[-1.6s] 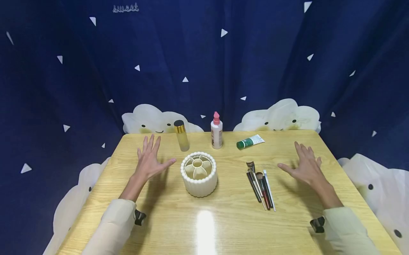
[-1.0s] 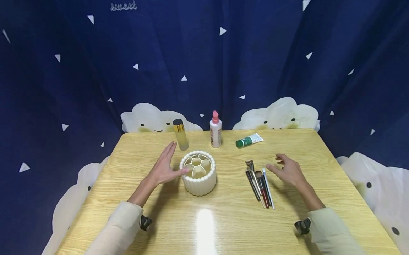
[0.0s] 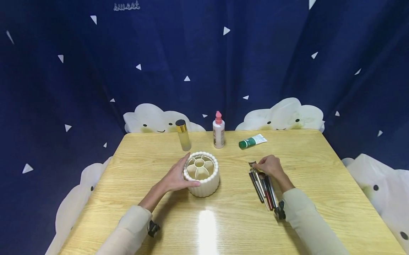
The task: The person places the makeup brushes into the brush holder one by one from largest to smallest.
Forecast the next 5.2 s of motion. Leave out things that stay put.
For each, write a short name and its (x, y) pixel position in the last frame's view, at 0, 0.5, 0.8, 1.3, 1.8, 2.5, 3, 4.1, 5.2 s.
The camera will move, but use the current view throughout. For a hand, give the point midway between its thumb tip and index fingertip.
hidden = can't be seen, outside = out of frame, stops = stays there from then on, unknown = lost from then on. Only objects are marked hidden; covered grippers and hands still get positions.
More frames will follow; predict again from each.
wide flat brush with gold handle: (258, 179) (258, 179) (258, 176) (256, 168) (240, 160) (216, 139) (204, 143) (200, 154) (201, 154)
right hand: (257, 167) (256, 168) (258, 164) (256, 155) (241, 145) (224, 131) (211, 135) (204, 152) (240, 154)

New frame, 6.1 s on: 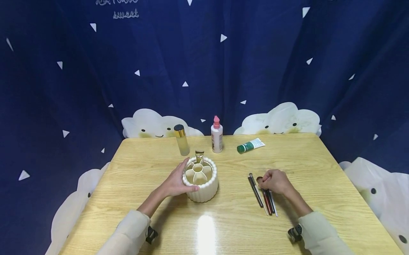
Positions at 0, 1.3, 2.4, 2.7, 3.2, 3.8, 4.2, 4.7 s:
round brush with red handle: (265, 196) (261, 185) (233, 155) (224, 150) (213, 150) (211, 156) (209, 159) (209, 163)
right hand: (263, 183) (261, 177) (236, 147) (229, 144) (220, 146) (213, 155) (211, 160) (212, 165)

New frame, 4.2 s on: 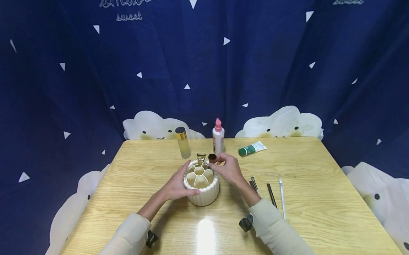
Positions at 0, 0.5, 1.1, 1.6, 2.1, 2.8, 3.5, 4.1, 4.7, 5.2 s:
black makeup pen: (272, 197) (272, 197) (272, 197) (272, 197) (272, 197) (275, 201) (268, 192) (251, 176) (236, 165) (223, 162)
right hand: (212, 163) (214, 168) (228, 164) (251, 170) (266, 177) (270, 191) (266, 181) (252, 165) (240, 154) (230, 155)

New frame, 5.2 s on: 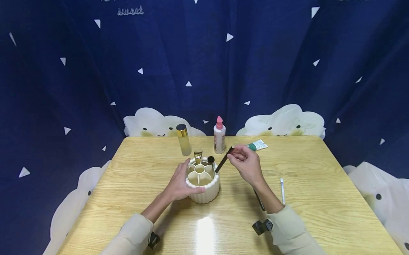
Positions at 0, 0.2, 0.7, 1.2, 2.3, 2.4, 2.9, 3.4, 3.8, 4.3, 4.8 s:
black makeup pen: (224, 160) (219, 163) (214, 168) (212, 175) stops
black makeup pen: (261, 203) (261, 203) (261, 203) (261, 203) (261, 203) (261, 203) (261, 203) (259, 196) (260, 194) (258, 195) (250, 180)
right hand: (231, 153) (226, 156) (218, 164) (214, 170) (247, 168) (250, 170) (255, 182) (255, 187) (256, 187) (255, 185) (249, 170)

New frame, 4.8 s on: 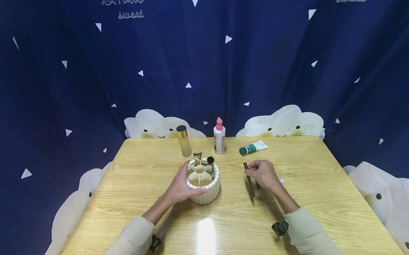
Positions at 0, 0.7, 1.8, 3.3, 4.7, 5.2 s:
black makeup pen: (249, 180) (232, 162) (214, 171) (213, 173) hidden hidden
thin brush with pale pink handle: (263, 200) (263, 200) (263, 200) (263, 200) (266, 197) (262, 191)
right hand: (249, 170) (236, 155) (218, 169) (251, 169) (263, 187) (258, 179)

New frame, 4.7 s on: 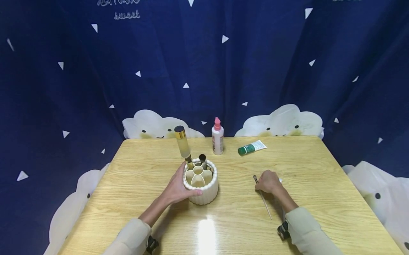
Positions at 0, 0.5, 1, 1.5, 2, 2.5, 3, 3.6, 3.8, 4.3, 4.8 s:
thin brush with pale pink handle: (263, 198) (258, 192) (244, 180) (234, 157) (224, 156) (216, 163) (213, 170) stops
slim white brush: (281, 181) (281, 181) (281, 181) (281, 181) (281, 181) (281, 181) (281, 181) (281, 181) (281, 181) (281, 181) (281, 201)
right hand: (261, 187) (256, 179) (245, 165) (239, 152) (231, 149) (221, 161) (217, 169) (221, 171) (231, 171) (262, 178) (282, 194)

